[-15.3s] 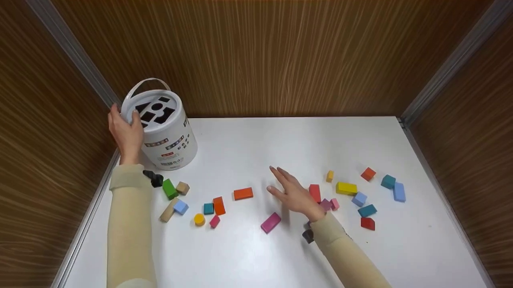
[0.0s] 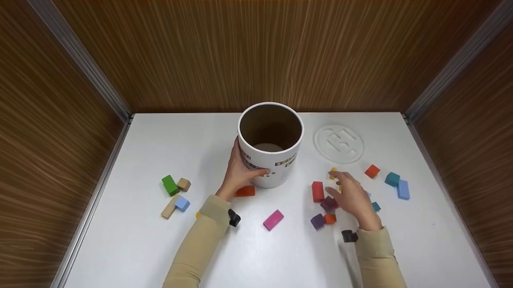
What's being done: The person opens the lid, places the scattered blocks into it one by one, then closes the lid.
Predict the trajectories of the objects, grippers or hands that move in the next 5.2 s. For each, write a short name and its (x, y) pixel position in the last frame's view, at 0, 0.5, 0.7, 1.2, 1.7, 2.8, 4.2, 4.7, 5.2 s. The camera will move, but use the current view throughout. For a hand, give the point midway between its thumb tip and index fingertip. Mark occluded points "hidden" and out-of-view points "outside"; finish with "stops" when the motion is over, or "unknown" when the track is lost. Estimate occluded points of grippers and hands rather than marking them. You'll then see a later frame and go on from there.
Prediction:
red rectangular block: (318, 191) (318, 191) (317, 192) (316, 192) (316, 191) (318, 140) (260, 148) stops
right hand: (332, 180) (319, 190) (317, 191) (318, 190) (317, 190) (323, 137) (323, 147) (344, 171) (346, 183)

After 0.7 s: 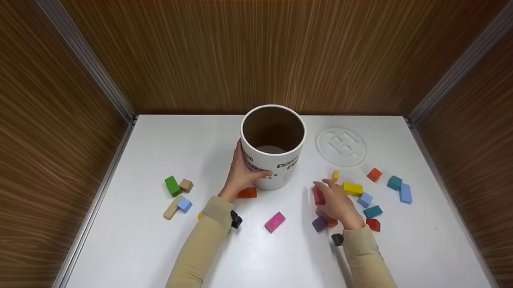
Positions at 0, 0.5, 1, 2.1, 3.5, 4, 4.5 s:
red rectangular block: (319, 194) (318, 194) (318, 194) (320, 143) (263, 150) stops
right hand: (318, 194) (319, 193) (319, 193) (325, 140) (325, 150) (346, 174) (348, 186)

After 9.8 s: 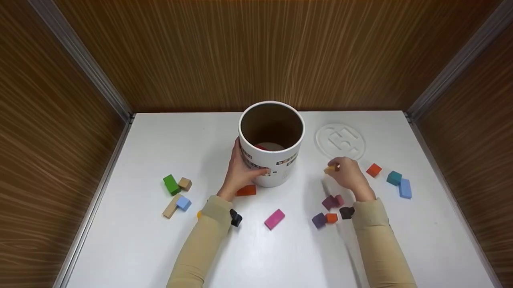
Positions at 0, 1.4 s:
right hand: (332, 167) (309, 135)

